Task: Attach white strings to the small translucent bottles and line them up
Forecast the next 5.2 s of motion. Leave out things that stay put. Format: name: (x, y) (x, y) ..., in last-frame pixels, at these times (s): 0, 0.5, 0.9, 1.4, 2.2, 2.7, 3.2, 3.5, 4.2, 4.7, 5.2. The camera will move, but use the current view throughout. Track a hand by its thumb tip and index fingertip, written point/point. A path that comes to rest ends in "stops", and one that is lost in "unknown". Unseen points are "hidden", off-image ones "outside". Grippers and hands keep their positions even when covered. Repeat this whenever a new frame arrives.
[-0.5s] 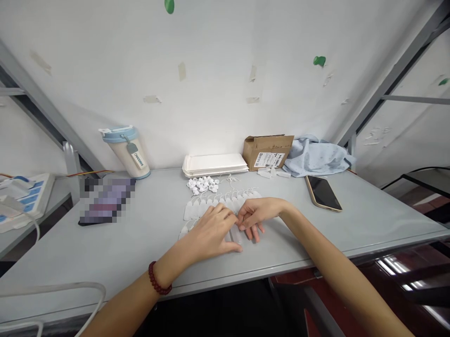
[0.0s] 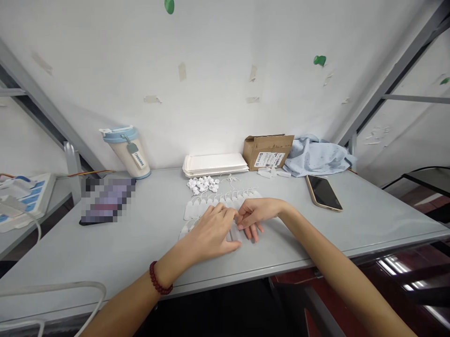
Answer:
small translucent bottle: hidden hidden hidden hidden hidden hidden (264, 173) (264, 173) (263, 175) (260, 174) (219, 197)
white string with tip: hidden hidden hidden hidden hidden hidden hidden hidden (228, 175) (224, 176) (212, 190)
left hand: (239, 244)/(237, 226) (241, 246)/(236, 226) (239, 243)/(235, 226) (237, 244)/(236, 226) (238, 244)/(235, 226) (220, 206)/(213, 198) (220, 183)/(221, 187) (224, 179)/(228, 178) (224, 176)/(226, 180) (223, 178)/(224, 182) (211, 190)/(212, 191)
right hand: (238, 230)/(244, 235) (236, 223)/(239, 224) (236, 225)/(238, 222) (237, 227)/(238, 223) (238, 229)/(239, 223) (241, 200)/(244, 201) (272, 175)/(267, 171) (271, 177)/(267, 173) (268, 180)/(265, 176) (265, 177)/(262, 175) (224, 201)/(219, 195)

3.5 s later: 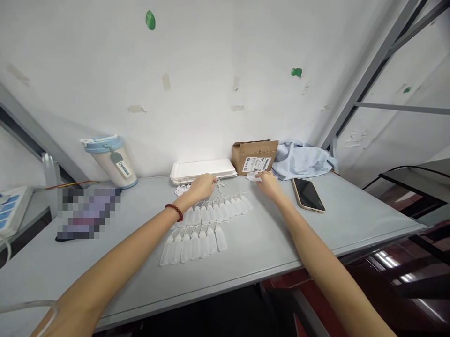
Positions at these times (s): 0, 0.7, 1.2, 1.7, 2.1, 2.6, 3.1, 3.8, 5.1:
small translucent bottle: (251, 178) (251, 179) (248, 179) (204, 205) (208, 202) (211, 200) (209, 200) (212, 197) (230, 239)
white string with tip: hidden (216, 181) (210, 183) (199, 197) (204, 196) (208, 191) (210, 189) (211, 187) hidden
left hand: (213, 185)/(217, 184) (212, 182)/(214, 186) (209, 184)/(210, 188) (196, 198)/(197, 198) (200, 201)/(203, 200) (202, 202)/(208, 195) (205, 207)/(214, 193) (213, 214)/(214, 195) (231, 249)/(233, 234)
right hand: (259, 181)/(255, 178) (256, 185)/(254, 181) (253, 182)/(251, 180) (209, 209)/(205, 203) (211, 208)/(204, 199) (213, 206)/(207, 194) (214, 205)/(207, 191) (213, 203)/(210, 192) (237, 229)/(237, 237)

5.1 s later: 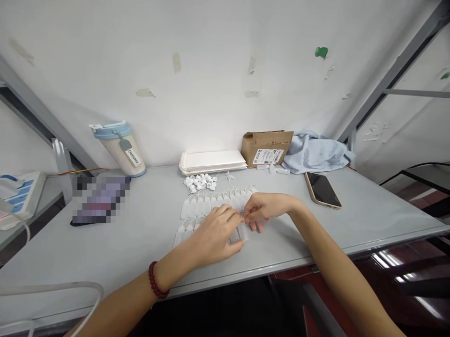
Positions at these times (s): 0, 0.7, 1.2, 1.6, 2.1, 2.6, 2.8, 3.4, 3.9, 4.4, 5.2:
small translucent bottle: hidden hidden hidden (274, 169) (277, 168) (277, 171) (275, 167) (227, 193) (229, 193) (229, 195) (225, 197)
white string with tip: hidden hidden hidden hidden (229, 173) (222, 171) (219, 173) (220, 191) (222, 190) (224, 190) (221, 191)
left hand: (243, 241)/(246, 226) (243, 241)/(240, 228) (223, 194)/(225, 191) (227, 177)/(227, 182) (228, 174)/(227, 176) (220, 166)/(219, 171) (215, 173)/(214, 178) (220, 192)/(219, 198) (222, 195)/(226, 194) (223, 190)/(226, 191) (225, 193)/(226, 197)
right hand: (250, 221)/(250, 229) (247, 226)/(247, 229) (256, 191)/(258, 196) (281, 170)/(275, 165) (284, 173)/(279, 165) (286, 177)/(280, 170) (277, 171)/(275, 165) (233, 198)/(228, 187) (233, 200)/(226, 186) (233, 201)/(224, 187) (228, 204)/(221, 192)

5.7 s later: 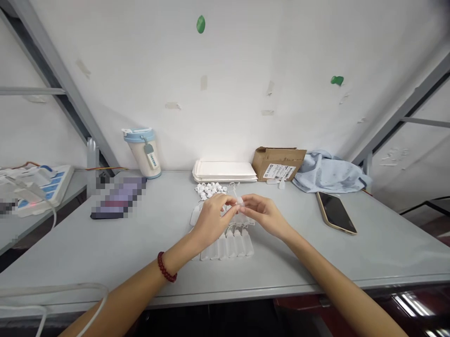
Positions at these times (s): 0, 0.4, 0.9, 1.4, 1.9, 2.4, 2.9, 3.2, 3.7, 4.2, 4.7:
small translucent bottle: (240, 203) (246, 205) (247, 210) (254, 218) (265, 249) (260, 250) (258, 245) (257, 243) hidden hidden hidden
white string with tip: (236, 194) (243, 190) (242, 193) (250, 200) hidden hidden hidden hidden hidden hidden hidden
left hand: (237, 206)/(239, 206) (244, 216)/(247, 200) (247, 219)/(251, 202) (254, 228)/(260, 213) (264, 258)/(268, 244) (260, 258)/(261, 246) (258, 250)/(258, 241) (259, 249)/(256, 239) (243, 219)/(243, 216) (228, 189)/(230, 194) (230, 191)/(234, 194)
right hand: (241, 209)/(237, 203) (248, 203)/(238, 198) (251, 207)/(240, 200) (259, 219)/(248, 219) (267, 241)/(272, 251) (265, 246)/(274, 252) (261, 245)/(269, 248) (260, 245)/(269, 248) (273, 217)/(276, 223) (289, 181)/(285, 178) (289, 189)/(279, 183)

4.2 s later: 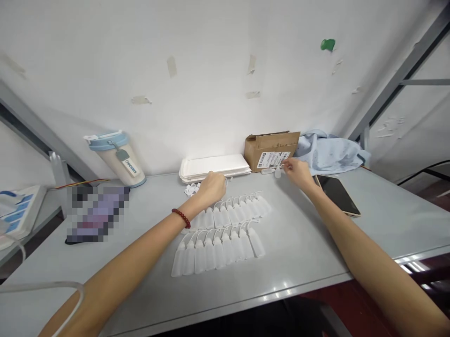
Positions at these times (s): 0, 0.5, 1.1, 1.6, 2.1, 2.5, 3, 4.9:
small translucent bottle: (278, 173) (281, 174) (283, 176) (283, 175) (248, 180) (243, 182) (227, 197) (228, 215)
white string with tip: hidden hidden (226, 182) (210, 199) (211, 199) (214, 196) (214, 197) (223, 211)
left hand: (220, 187)/(223, 191) (223, 188)/(228, 190) (220, 190)/(222, 193) (203, 202)/(212, 200) (207, 204)/(214, 201) (213, 199)/(215, 197) (212, 197)/(215, 195) (228, 215)/(231, 218)
right hand: (285, 167)/(280, 165) (286, 176)/(275, 171) (284, 178)/(279, 177) (282, 174)/(278, 175) (255, 183)/(251, 186) (248, 187)/(248, 189) (237, 200)/(239, 199) (235, 221)/(237, 217)

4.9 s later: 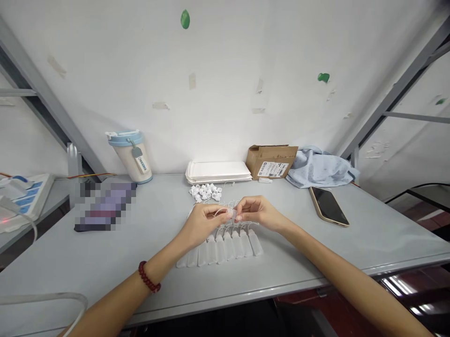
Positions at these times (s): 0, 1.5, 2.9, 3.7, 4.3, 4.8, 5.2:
small translucent bottle: (231, 213) (238, 214) (265, 243) stops
white string with tip: (228, 210) (235, 195) hidden (256, 227) stops
white string with tip: hidden hidden hidden hidden hidden (235, 183) (225, 193)
left hand: (232, 213)/(234, 217) (241, 227)/(242, 203) (269, 252)/(265, 241) (260, 232)/(251, 219) (233, 187)/(229, 187) (232, 185)/(232, 186) (224, 194)/(225, 198)
right hand: (238, 219)/(239, 216) (237, 206)/(233, 206) (272, 243)/(276, 243) (270, 209)/(277, 213) (262, 192)/(271, 199) (269, 184)/(263, 181) (271, 186)/(262, 179)

